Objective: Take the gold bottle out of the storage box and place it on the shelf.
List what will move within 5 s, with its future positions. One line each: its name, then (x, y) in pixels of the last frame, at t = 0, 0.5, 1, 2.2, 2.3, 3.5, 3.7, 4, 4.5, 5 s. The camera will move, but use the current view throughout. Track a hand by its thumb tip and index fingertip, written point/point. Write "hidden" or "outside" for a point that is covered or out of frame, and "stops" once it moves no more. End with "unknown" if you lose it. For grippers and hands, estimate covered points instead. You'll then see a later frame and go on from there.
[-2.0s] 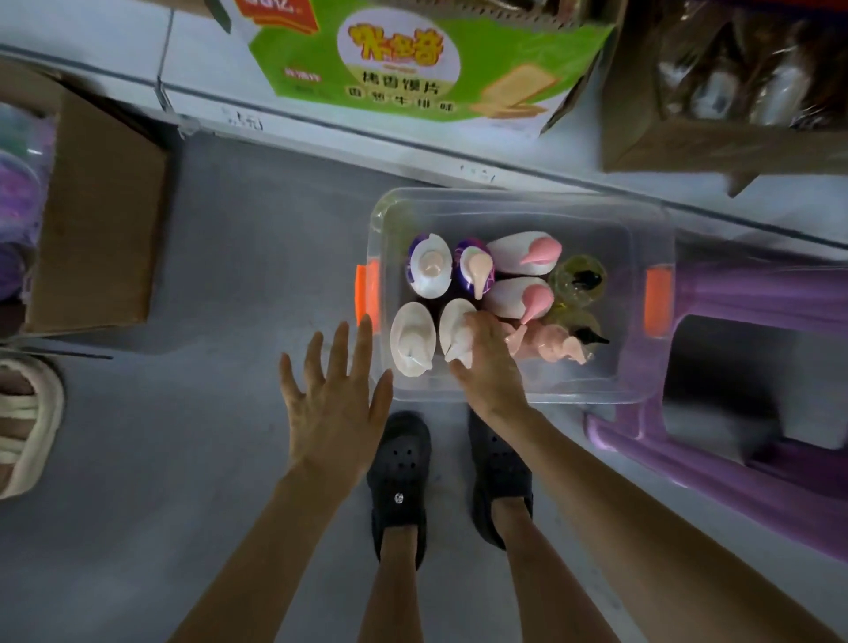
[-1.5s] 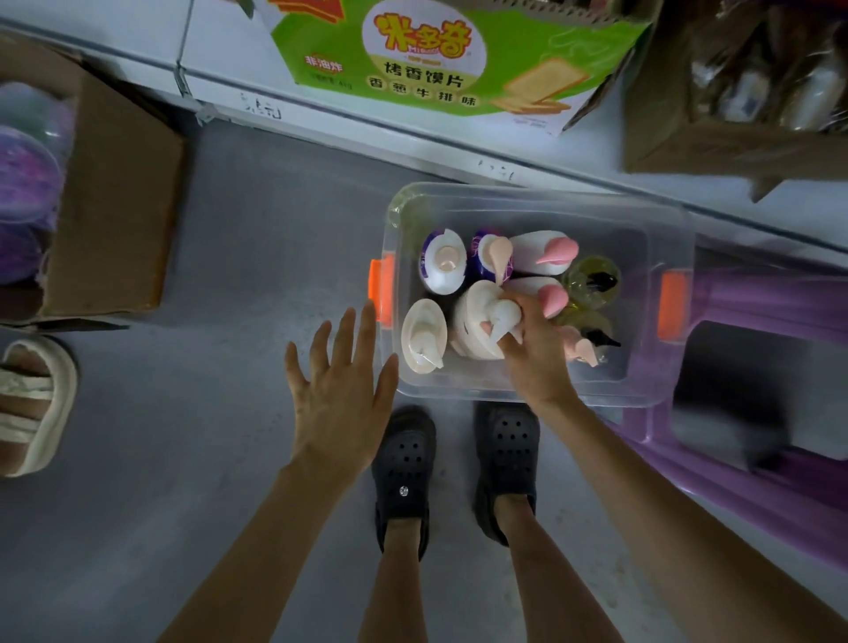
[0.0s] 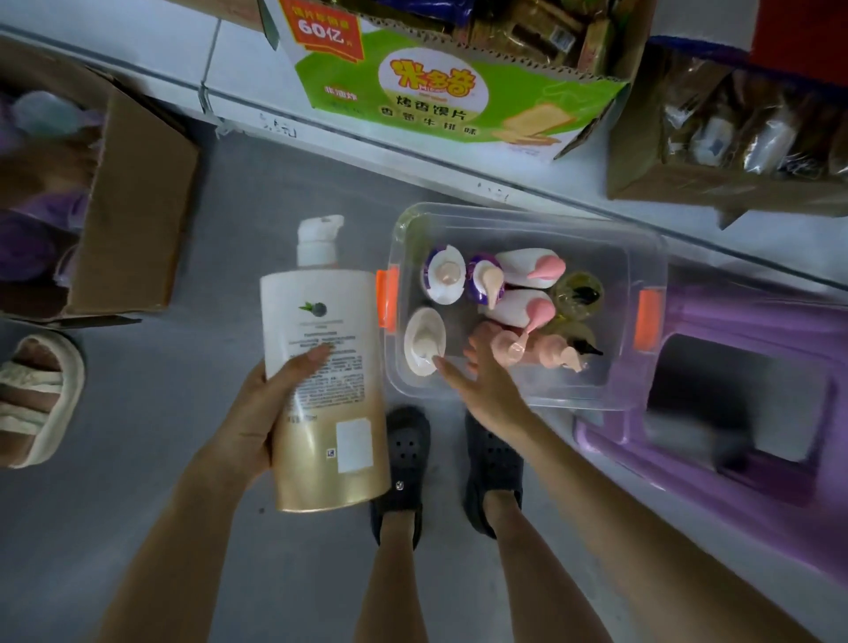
white and gold Olay pump bottle with green leaf: (325, 378) (322, 380) (334, 367) (307, 387) (259, 384) hidden hidden hidden hidden hidden
white and gold Olay pump bottle with pink flower: (424, 341) (424, 341) (446, 331) (634, 239) (802, 246) hidden hidden hidden hidden hidden
left hand: (337, 375)/(343, 349) (331, 377)/(336, 353) (344, 363)/(346, 340) (353, 434)/(356, 295) unknown
right hand: (431, 359)/(460, 328) (414, 346)/(458, 333) (436, 343)/(464, 348) (659, 210)/(681, 190) outside/(801, 156) unknown

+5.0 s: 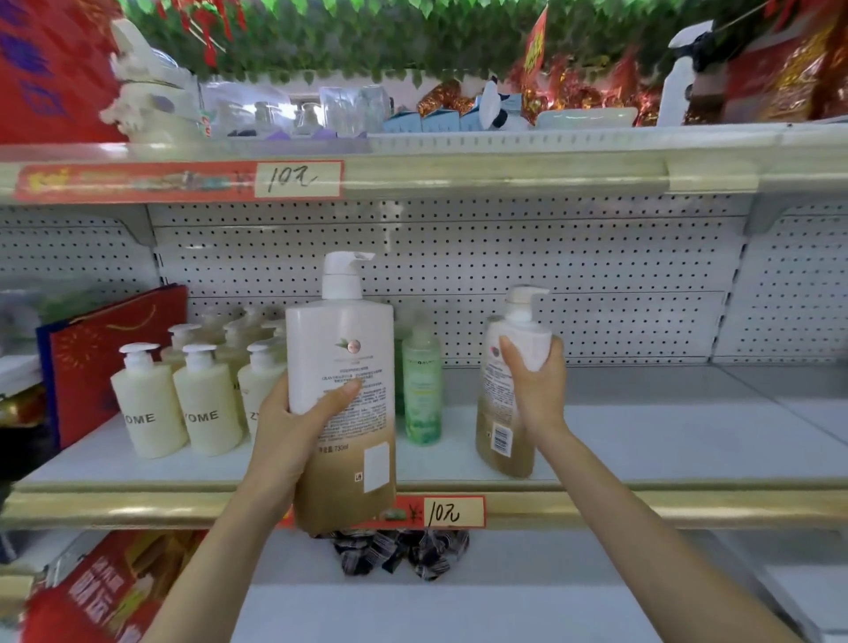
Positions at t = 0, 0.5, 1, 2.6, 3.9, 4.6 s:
white and gold Olay pump bottle with green leaf: (343, 404) (339, 397) (344, 384) (316, 383) (383, 436) (439, 385)
white and gold Olay pump bottle with pink flower: (511, 390) (507, 389) (479, 372) (472, 333) (438, 318) (438, 318)
left hand: (356, 386)/(343, 363) (352, 380)/(341, 359) (367, 378)/(347, 351) (332, 382)/(316, 364) (337, 507)/(395, 490) (381, 432)/(373, 394)
right hand: (504, 339)/(529, 335) (485, 384)/(517, 357) (445, 387)/(498, 359) (462, 378)/(495, 352) (432, 320)/(389, 327) (422, 374)/(452, 358)

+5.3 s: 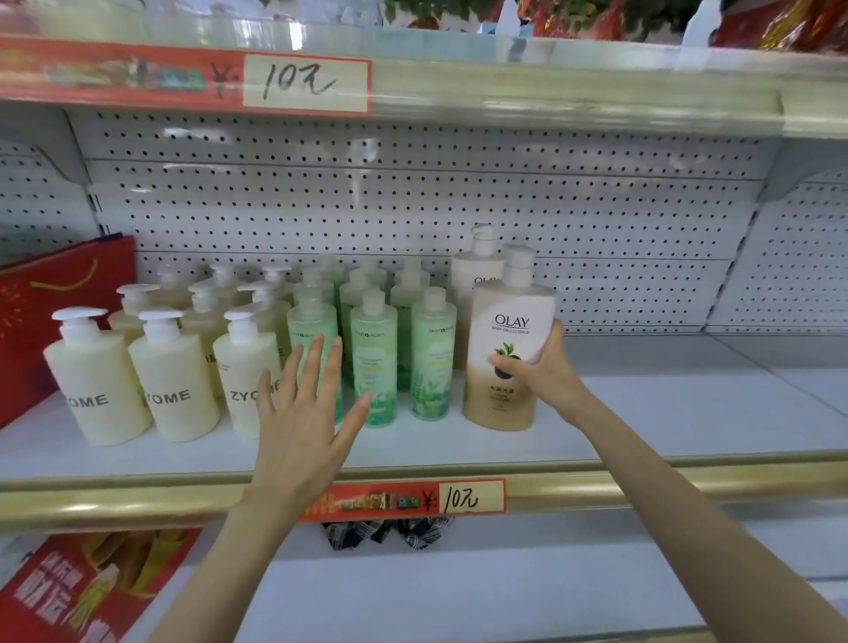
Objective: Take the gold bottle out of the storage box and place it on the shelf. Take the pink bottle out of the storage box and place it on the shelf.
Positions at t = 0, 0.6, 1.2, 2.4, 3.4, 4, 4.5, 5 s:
white and gold Olay pump bottle with green leaf: (507, 347) (495, 335) stops
left hand: (368, 392)/(336, 339) (355, 408)/(326, 362) (265, 470)/(239, 405) outside outside outside outside outside
right hand: (494, 364)/(529, 330) (485, 380)/(516, 335) (469, 417)/(511, 372) outside outside outside outside outside

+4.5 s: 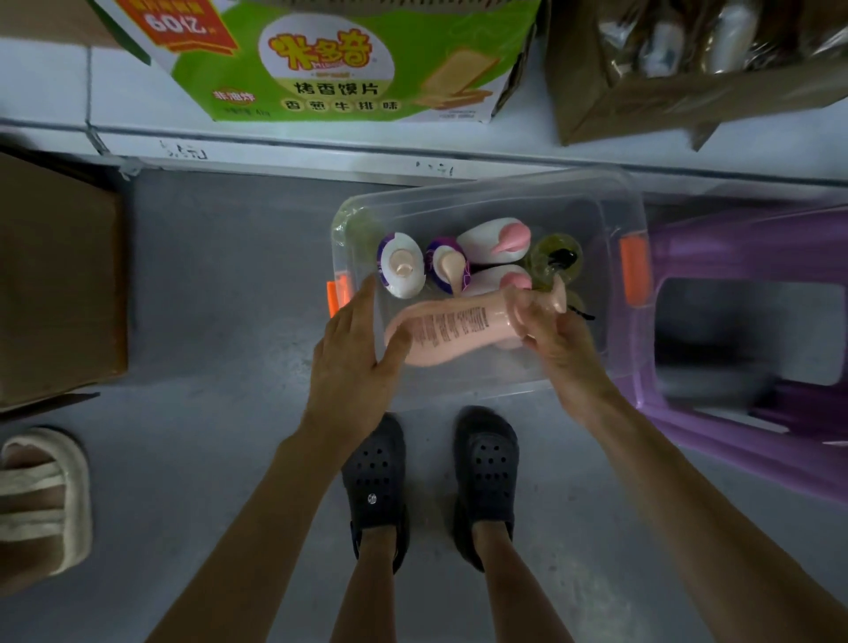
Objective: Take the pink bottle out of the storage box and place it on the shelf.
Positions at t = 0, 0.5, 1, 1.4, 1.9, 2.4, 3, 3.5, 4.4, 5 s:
pink pump bottle: (464, 325) (466, 312) (422, 329) (424, 335) (407, 315) (287, 57) hidden hidden hidden hidden
pink pump bottle: (510, 342) (510, 342) (510, 342) (524, 327) (552, 337) hidden hidden hidden hidden hidden
left hand: (415, 317)/(372, 267) (458, 364)/(424, 295) (431, 384)/(406, 339) (442, 376)/(414, 329) (438, 353)/(403, 300) unknown
right hand: (511, 287)/(499, 296) (501, 264)/(485, 276) (514, 348)/(531, 323) (516, 320)/(544, 307) (587, 300)/(582, 299) unknown

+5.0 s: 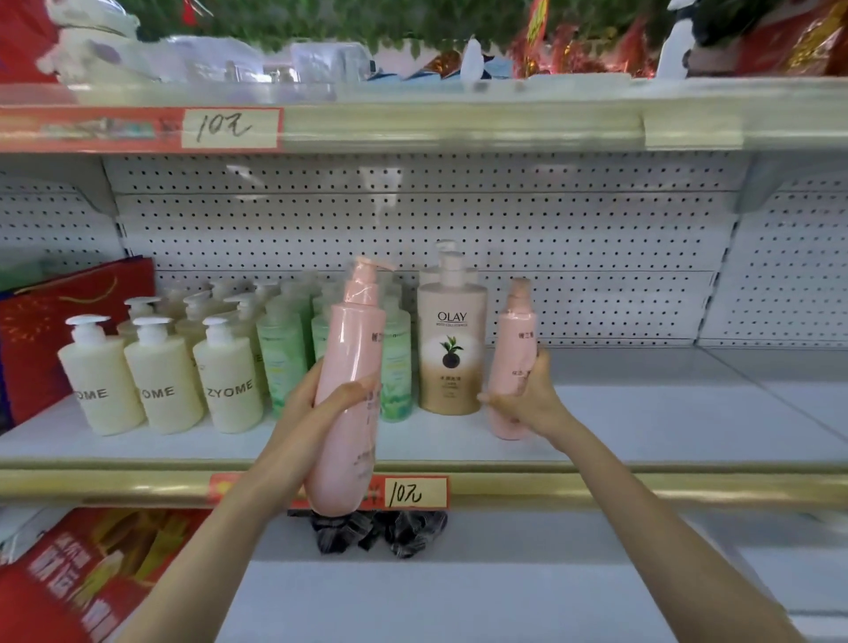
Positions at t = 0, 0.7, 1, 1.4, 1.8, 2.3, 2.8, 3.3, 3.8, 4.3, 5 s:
pink pump bottle: (347, 398) (371, 380) (386, 367) (382, 398) (399, 439) (401, 442) (522, 375) (558, 379) (548, 372) (517, 358) (523, 358)
pink pump bottle: (513, 365) (516, 337) (517, 322) stops
left hand: (371, 387)/(372, 357) (397, 360)/(388, 339) (419, 352)/(403, 328) (404, 381)/(405, 362) (420, 421)/(433, 413) (417, 429)/(439, 431) (430, 378)/(441, 383) (476, 324)/(461, 282) (471, 319)/(448, 249) (468, 324)/(468, 275) (390, 383)/(370, 338)
right hand: (481, 395)/(518, 358) (486, 385)/(527, 345) (485, 375)/(529, 339) (516, 362)/(545, 337) (445, 291)/(411, 306) (419, 294)/(401, 307) (542, 265)/(531, 286) (556, 290)/(552, 308) (518, 378)/(555, 339) (500, 395)/(526, 348) (500, 390)/(536, 350)

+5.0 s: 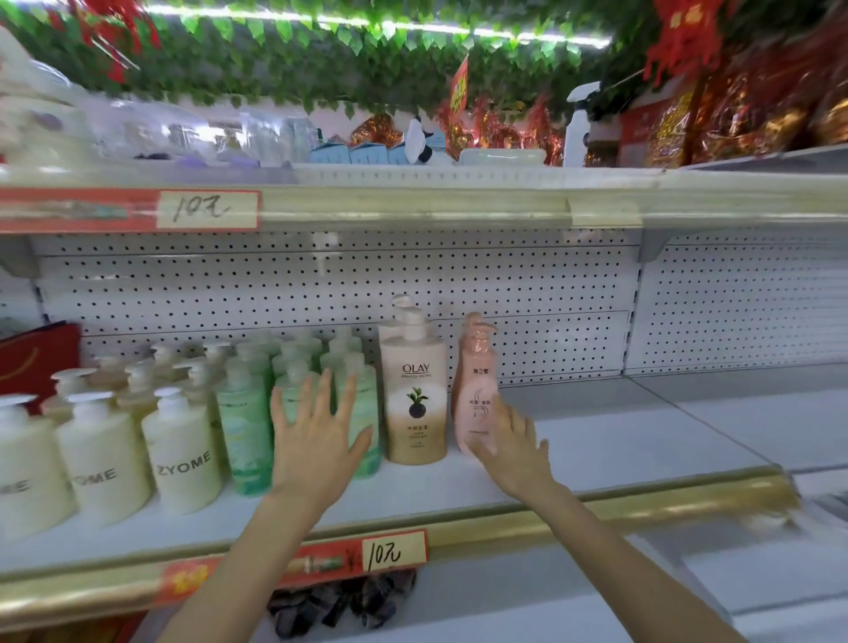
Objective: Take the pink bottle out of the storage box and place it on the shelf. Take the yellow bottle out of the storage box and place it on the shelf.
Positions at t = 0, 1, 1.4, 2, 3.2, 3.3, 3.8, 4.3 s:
left hand: (364, 440)/(340, 396) outside outside outside outside outside outside outside
right hand: (467, 435)/(495, 394) outside outside outside outside outside outside outside

